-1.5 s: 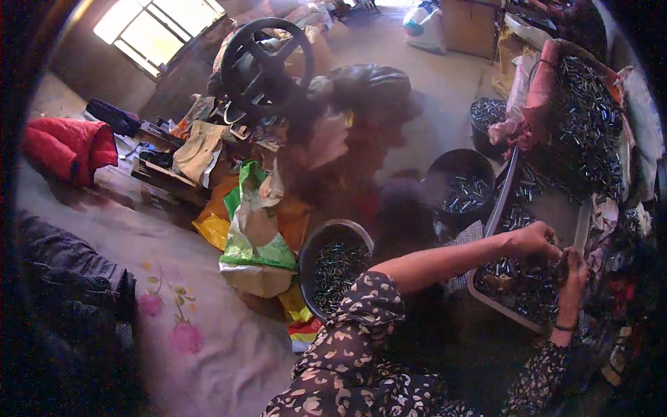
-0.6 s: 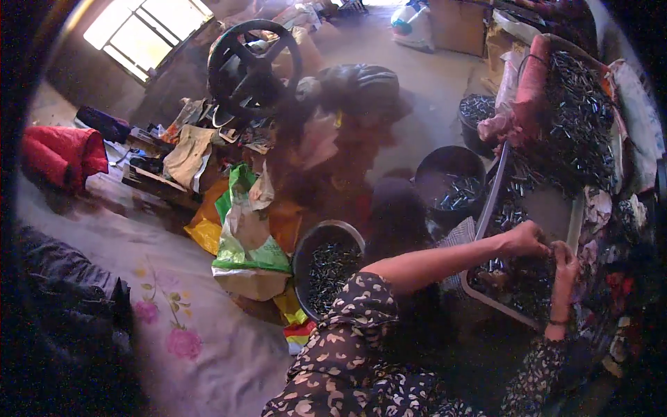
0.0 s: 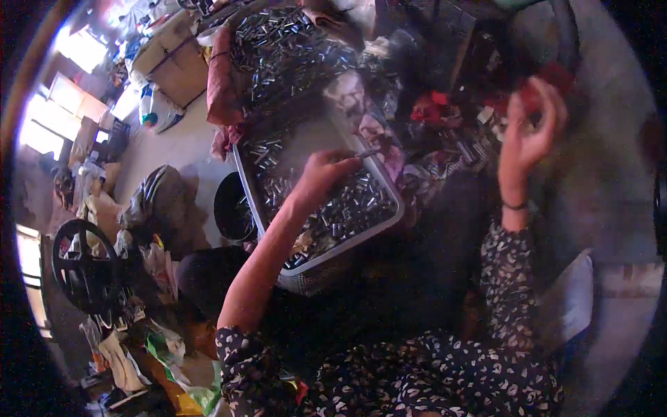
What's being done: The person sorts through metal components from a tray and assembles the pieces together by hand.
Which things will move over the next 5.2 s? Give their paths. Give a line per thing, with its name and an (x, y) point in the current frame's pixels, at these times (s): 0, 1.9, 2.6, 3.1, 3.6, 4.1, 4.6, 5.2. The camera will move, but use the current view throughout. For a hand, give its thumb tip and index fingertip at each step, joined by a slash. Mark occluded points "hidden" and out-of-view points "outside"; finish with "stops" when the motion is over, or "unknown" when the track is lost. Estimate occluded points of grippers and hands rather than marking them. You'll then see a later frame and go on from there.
small metal tube assembly: (366, 154) (345, 120) hidden hidden hidden hidden hidden hidden
small metal tube assembly: hidden hidden hidden (319, 139) (343, 130) (334, 141) (314, 171) (314, 171)
left hand: (356, 161)/(357, 162) (337, 124)/(345, 130) (263, 162)/(274, 156) (265, 161)/(277, 156) (296, 140)/(298, 141) (301, 143)/(297, 141) (300, 175)/(305, 176) (306, 172)/(311, 174)
right hand: (515, 92)/(534, 80) (492, 51)/(504, 43) (317, 121)/(313, 115) (318, 136)/(321, 127) (349, 125)/(351, 123) (339, 141)/(339, 136) (322, 167)/(322, 162) (321, 166)/(321, 165)

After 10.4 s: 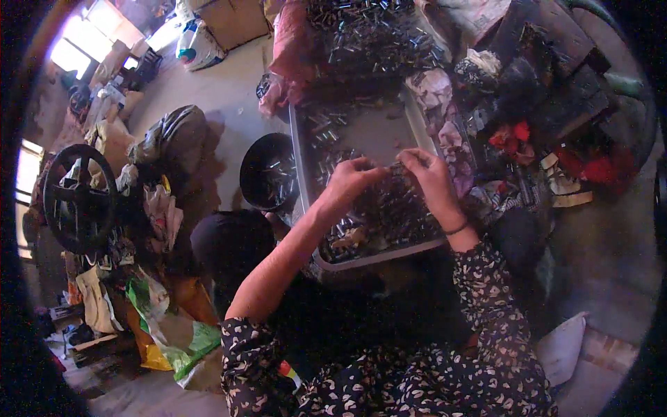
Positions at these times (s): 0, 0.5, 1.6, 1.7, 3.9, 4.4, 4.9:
left hand: (384, 171)/(381, 172) (391, 172)/(385, 167) (393, 171)/(386, 176) (393, 171)/(386, 176) (435, 124)/(425, 121) (465, 125)/(455, 122) (347, 134)/(357, 133)

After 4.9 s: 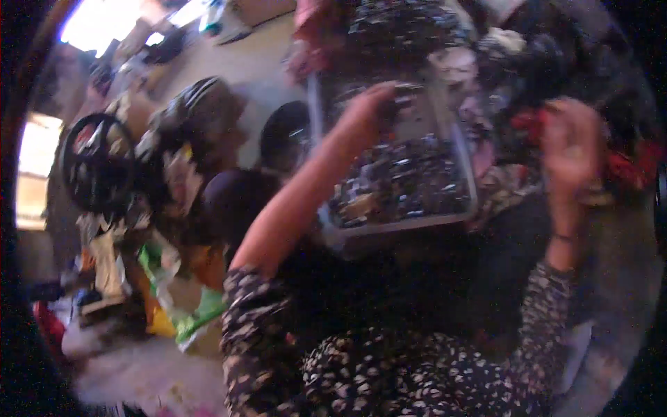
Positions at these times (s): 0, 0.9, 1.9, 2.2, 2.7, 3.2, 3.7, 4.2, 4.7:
small metal tube assembly: hidden hidden (440, 100) (423, 125) (399, 135) (403, 134) (410, 144) (407, 143) (423, 138)
handful of shiny metal tubes: (396, 104) (331, 103) hidden hidden hidden hidden hidden hidden hidden
left hand: (386, 90)/(396, 90) (312, 88)/(330, 86) (407, 105)/(400, 101) (405, 135)/(403, 130) (389, 139)/(392, 135) (389, 140)/(393, 138) (403, 144)/(401, 148) (404, 146)/(401, 151) (424, 136)/(425, 142)
right hand: (562, 108)/(569, 105) (403, 87)/(403, 79) (446, 118)/(447, 103) (434, 123)/(433, 118) (417, 124)/(413, 128) (415, 126)/(415, 125) (420, 128)/(413, 137) (412, 134)/(408, 139) (536, 142)/(535, 133)

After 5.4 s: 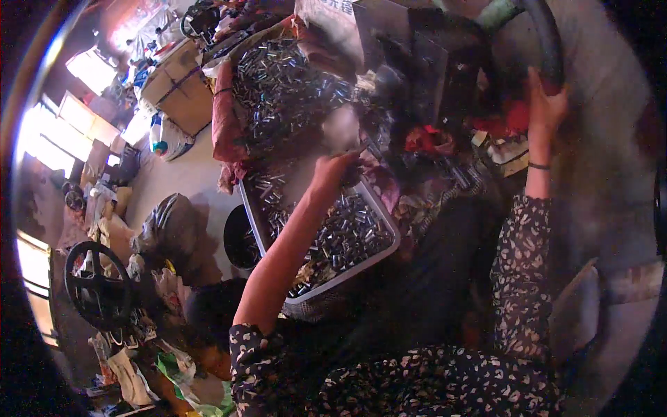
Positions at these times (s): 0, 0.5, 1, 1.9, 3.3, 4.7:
green press handwheel: (505, 13) (485, 3) (477, 9) hidden hidden hidden
handful of shiny metal tubes: hidden hidden hidden (286, 183) (270, 224) (266, 231)
left hand: (354, 155)/(357, 163) (368, 144)/(372, 142) (376, 135)/(374, 138) (279, 172)/(291, 170) (257, 210)/(269, 207) (250, 208)/(265, 207)
right hand: (536, 67)/(564, 65) (534, 50)/(553, 46) (525, 20)/(537, 19) (346, 182)/(341, 174) (310, 258)/(304, 253) (332, 185)/(330, 176)

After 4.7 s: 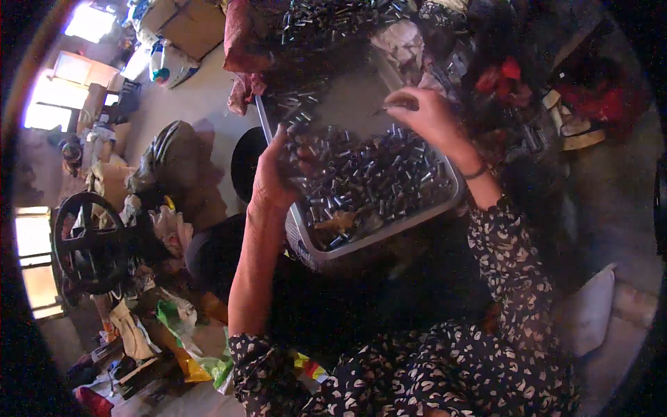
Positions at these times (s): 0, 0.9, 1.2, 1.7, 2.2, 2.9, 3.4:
small metal tube assembly: (381, 108) (401, 94) (392, 88) (407, 96) (403, 101) (364, 135) (380, 125)
left hand: (277, 127)/(297, 128) (310, 91)/(314, 86) (362, 78)/(357, 77) (370, 72)/(361, 70) (380, 117)/(380, 114) (356, 144)/(357, 136) (370, 146)/(367, 132)
right hand: (391, 109)/(388, 98) (406, 95)/(402, 93) (404, 91)/(401, 92) (408, 97)/(406, 99) (410, 96)/(411, 93) (375, 124)/(374, 128) (386, 122)/(386, 121)

